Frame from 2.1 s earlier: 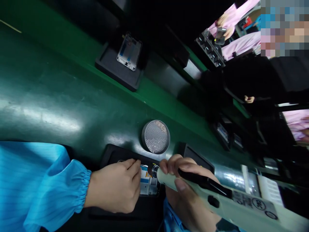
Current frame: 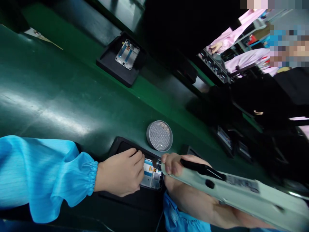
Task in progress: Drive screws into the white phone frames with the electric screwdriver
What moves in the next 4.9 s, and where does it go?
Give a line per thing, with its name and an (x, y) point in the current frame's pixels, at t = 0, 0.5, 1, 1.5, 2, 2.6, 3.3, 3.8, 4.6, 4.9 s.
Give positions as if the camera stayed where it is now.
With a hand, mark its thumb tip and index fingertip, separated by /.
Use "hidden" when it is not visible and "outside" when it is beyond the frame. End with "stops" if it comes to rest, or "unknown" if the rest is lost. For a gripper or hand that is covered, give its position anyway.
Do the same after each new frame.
pale green electric screwdriver: (234, 192) outside outside outside (239, 145) (226, 141) (250, 177) (234, 172) (227, 184) (298, 206)
white phone frame with blue strips: (146, 174) (152, 177) (136, 168) (138, 167) (137, 172) (138, 172) (140, 174) (142, 175) (144, 175) (148, 175)
left hand: (142, 186)/(141, 166) (155, 169)/(151, 170) (170, 147)/(163, 149) (140, 174)/(142, 166) (138, 187)/(141, 166) (140, 184)/(141, 166) (139, 182)/(140, 165) (139, 183)/(142, 165) (141, 185)/(142, 165) (144, 181)/(150, 168)
right hand: (232, 190)/(189, 159) (278, 203)/(238, 200) outside/(284, 168) outside/(263, 156) (205, 130)/(210, 128) (198, 129)/(199, 128) (199, 160)/(205, 148) (187, 160)/(192, 148) (180, 164)/(181, 157) (229, 172)/(234, 161)

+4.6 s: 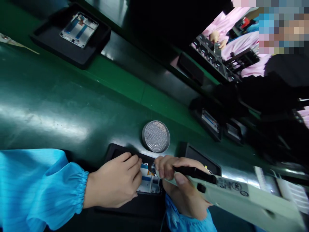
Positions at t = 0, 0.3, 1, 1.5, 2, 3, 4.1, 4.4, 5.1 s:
pale green electric screwdriver: (227, 197) (295, 214) outside hidden hidden outside outside outside outside
white phone frame with blue strips: (143, 179) (147, 178) (146, 189) (145, 200) (141, 200) (139, 196) (146, 201) (149, 202) (148, 199)
left hand: (140, 192)/(140, 170) (142, 188)/(147, 173) (155, 205)/(151, 194) outside/(165, 217) (153, 230)/(163, 215) (143, 224)/(166, 213) (152, 230)/(162, 215) outside/(163, 214) outside/(161, 213)
right hand: (176, 173)/(177, 165) (229, 181)/(233, 168) unknown

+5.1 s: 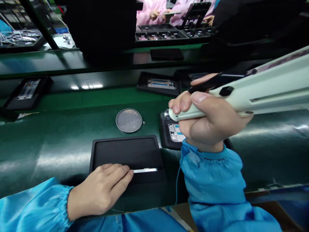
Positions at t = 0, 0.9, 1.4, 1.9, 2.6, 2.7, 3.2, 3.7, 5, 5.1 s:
pale green electric screwdriver: (249, 92) (254, 93) (235, 95) (171, 103) (118, 100) stops
white phone frame with blue strips: (134, 171) (129, 165) (130, 189) (113, 189) (76, 180) (77, 178) stops
left hand: (123, 183)/(133, 172) (121, 163)/(130, 160) (121, 169)/(125, 170) (108, 166)/(109, 169) (71, 161)/(75, 164) (72, 158)/(77, 161) (76, 156)/(80, 159) (78, 157)/(81, 160) stops
right hand: (194, 97)/(205, 94) (195, 97)/(199, 100) (187, 96)/(192, 95) (173, 109)/(187, 98) (96, 160)/(91, 160) (96, 157)/(93, 160) (97, 155)/(94, 154) (95, 155)/(94, 156) (96, 153)/(95, 152) (97, 155)/(92, 157)

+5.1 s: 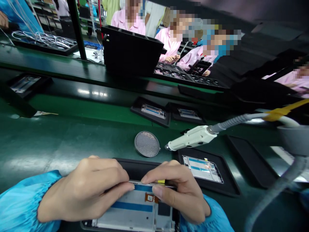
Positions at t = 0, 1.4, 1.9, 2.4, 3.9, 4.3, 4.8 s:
white phone frame with blue strips: (131, 208) (137, 199) (137, 200) (136, 201) (134, 195) (135, 195) (135, 199)
left hand: (129, 182)/(130, 186) (122, 183)/(140, 185) (119, 183)/(141, 186) (120, 183)/(142, 186) (122, 179)/(141, 184) (122, 180)/(141, 185) (123, 181)/(140, 187)
right hand: (152, 184)/(141, 184) (145, 186)/(142, 190) (145, 186)/(142, 191) (146, 186)/(145, 190) (144, 180)/(143, 186) stops

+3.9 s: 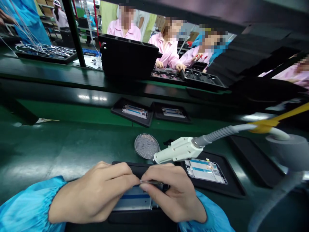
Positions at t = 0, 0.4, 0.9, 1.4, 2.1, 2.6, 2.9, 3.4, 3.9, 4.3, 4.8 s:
pale green electric screwdriver: (179, 150) (179, 150) (179, 150) (179, 150) (179, 150) (179, 150) (185, 143) (280, 128) (243, 124) (231, 123) (241, 131)
white phone frame with blue strips: (134, 198) (135, 199) (135, 203) (134, 199) (132, 197) (139, 194) (143, 188) (99, 138) (63, 97) (61, 100) (61, 100)
black rectangular tray: (138, 198) (138, 198) (138, 198) (138, 198) (138, 198) (138, 198) (149, 204) (96, 135) (69, 100) (64, 102) (64, 102)
white phone frame with blue strips: (135, 112) (135, 112) (135, 112) (135, 112) (135, 112) (135, 112) (135, 112) (135, 112) (135, 112) (120, 101) (129, 139)
black rectangular tray: (132, 113) (132, 113) (132, 113) (132, 113) (132, 113) (132, 113) (132, 113) (132, 113) (132, 113) (117, 104) (115, 144)
left hand: (121, 183)/(140, 187) (122, 183)/(141, 188) (123, 185)/(139, 191) (127, 183)/(128, 187) (127, 177)/(126, 180) (139, 175)/(142, 179) (141, 172)/(142, 169) (124, 174)/(124, 178) (65, 94)/(61, 89) (108, 118)/(108, 113) (84, 162)/(93, 159)
right hand: (143, 183)/(143, 189) (143, 185)/(143, 189) (143, 185)/(141, 190) (143, 184)/(139, 184) (141, 179)/(137, 183) (197, 161)/(196, 160) (172, 146)/(183, 132) (225, 118)/(227, 116) (208, 119)/(204, 121) (206, 119)/(204, 117) (199, 128)/(204, 120)

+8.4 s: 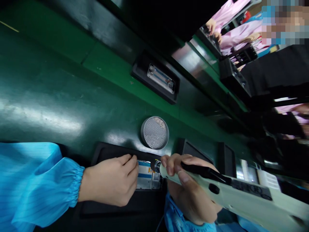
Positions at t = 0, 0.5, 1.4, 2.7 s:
pale green electric screwdriver: (234, 197) (237, 203) hidden hidden
white phone frame with blue strips: (141, 175) (144, 175) (162, 210) (158, 207)
left hand: (136, 188)/(136, 173) (136, 188)/(139, 169) (152, 228)/(158, 205) (146, 214)/(164, 205)

